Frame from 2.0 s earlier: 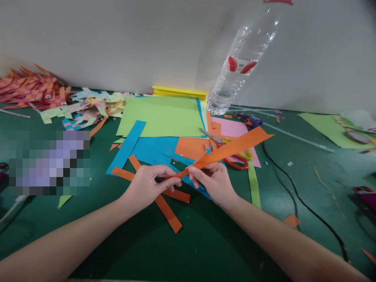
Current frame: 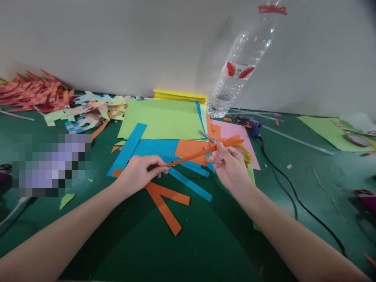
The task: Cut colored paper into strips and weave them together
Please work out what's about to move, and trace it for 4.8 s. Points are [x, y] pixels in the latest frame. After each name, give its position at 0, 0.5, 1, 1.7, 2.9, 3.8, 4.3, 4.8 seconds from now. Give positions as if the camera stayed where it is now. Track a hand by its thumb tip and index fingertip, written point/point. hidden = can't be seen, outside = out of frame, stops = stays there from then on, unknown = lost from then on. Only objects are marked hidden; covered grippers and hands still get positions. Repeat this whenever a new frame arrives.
folded orange paper strip: [197, 154] [194, 155] [190, 151] [173, 154] [147, 163] [162, 161] [171, 156] [166, 179]
left hand: [167, 168]/[167, 173] [168, 167]/[166, 174] [165, 162]/[164, 168] [151, 146]/[154, 141] [171, 168]/[167, 175] [158, 152]/[154, 163] [108, 129]/[108, 133] [176, 179]/[178, 172]
right hand: [216, 144]/[225, 161] [223, 139]/[227, 155] [224, 138]/[227, 152] [211, 148]/[208, 152] [187, 174]/[189, 172] [185, 175]/[189, 179] [189, 167]/[193, 172] [181, 185]/[181, 187]

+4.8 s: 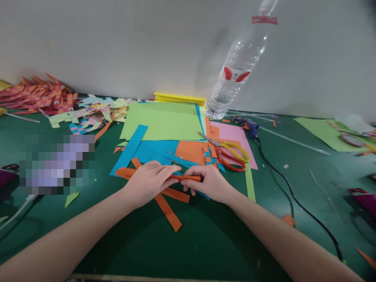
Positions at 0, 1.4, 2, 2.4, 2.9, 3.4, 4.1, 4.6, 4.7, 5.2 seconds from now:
folded orange paper strip: [167, 177] [148, 168] [142, 171] [142, 171] [139, 172] [139, 174] [137, 173] [141, 175] stops
scissors with red and yellow handles: [224, 150] [222, 149] [220, 145] [214, 150] [213, 153] [213, 156] [207, 165] [204, 167] stops
left hand: [177, 177]/[178, 170] [164, 162]/[164, 163] [160, 160]/[164, 160] [158, 158]/[163, 160] [161, 158]/[162, 158] [160, 162]/[165, 166] [168, 165]/[173, 162] [169, 167]/[177, 164] [170, 167]/[179, 164] [165, 165]/[179, 169]
right hand: [182, 182]/[182, 185] [225, 154]/[227, 150] [221, 157]/[225, 144] [218, 162]/[219, 146] [218, 164]/[218, 148] [217, 165]/[217, 149] [215, 174]/[209, 159] stops

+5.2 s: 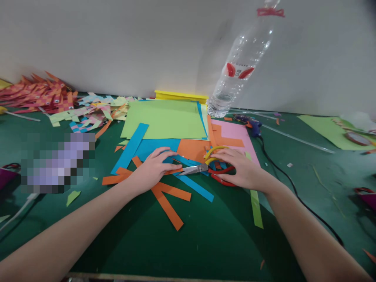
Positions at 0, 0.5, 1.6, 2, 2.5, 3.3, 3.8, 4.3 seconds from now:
folded orange paper strip: [143, 175] [143, 175] [146, 177] [146, 178] [156, 180] stops
left hand: [167, 164]/[180, 168] [158, 161]/[178, 161] [157, 168]/[183, 168] [157, 168]/[183, 168] [166, 168]/[187, 167] [171, 169]/[186, 169] stops

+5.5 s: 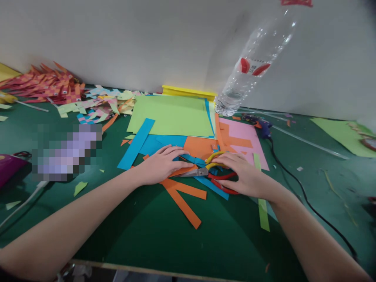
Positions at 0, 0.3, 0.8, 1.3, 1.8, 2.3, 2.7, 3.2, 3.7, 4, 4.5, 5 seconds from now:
left hand: [176, 168]/[192, 166] [176, 168]/[193, 166] [185, 161]/[194, 160] [173, 166]/[188, 168] [171, 164]/[188, 167] [172, 166]/[188, 168] [172, 167]/[188, 167] [184, 163]/[191, 160] [179, 167]/[186, 166] [178, 167]/[188, 166] [179, 168]/[190, 166] [182, 168]/[190, 168]

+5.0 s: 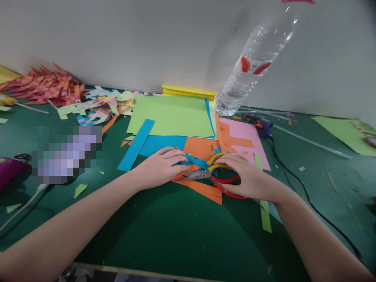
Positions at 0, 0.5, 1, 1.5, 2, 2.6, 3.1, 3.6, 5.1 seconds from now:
scissors with red and yellow handles: [211, 174] [211, 173] [211, 174] [208, 176] [205, 177] [202, 179] [199, 181] [197, 181] [188, 187]
right hand: [221, 184]/[213, 168] [221, 184]/[213, 167] [221, 182]/[212, 167] [218, 184]/[210, 169] [215, 186]/[207, 170] [212, 190]/[205, 172] [208, 191]/[203, 176] [208, 190]/[200, 175] [198, 198]/[193, 183]

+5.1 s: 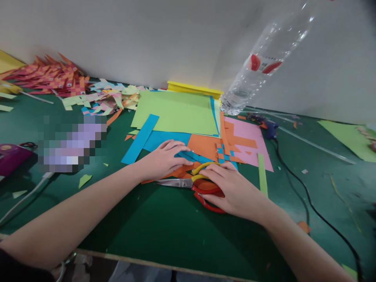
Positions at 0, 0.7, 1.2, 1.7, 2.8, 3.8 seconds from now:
scissors with red and yellow handles: [192, 183] [189, 185] [187, 184] [187, 185] [180, 189] [200, 183]
left hand: [183, 166]/[191, 165] [183, 166]/[191, 165] [183, 166]/[190, 164] [183, 166]/[190, 165] [181, 163]/[191, 164] [176, 149]/[185, 147]
right hand: [202, 194]/[197, 179] [198, 197]/[194, 180] [195, 196]/[193, 181] [197, 198]/[192, 181] [190, 203]/[187, 186] [212, 188]/[203, 176]

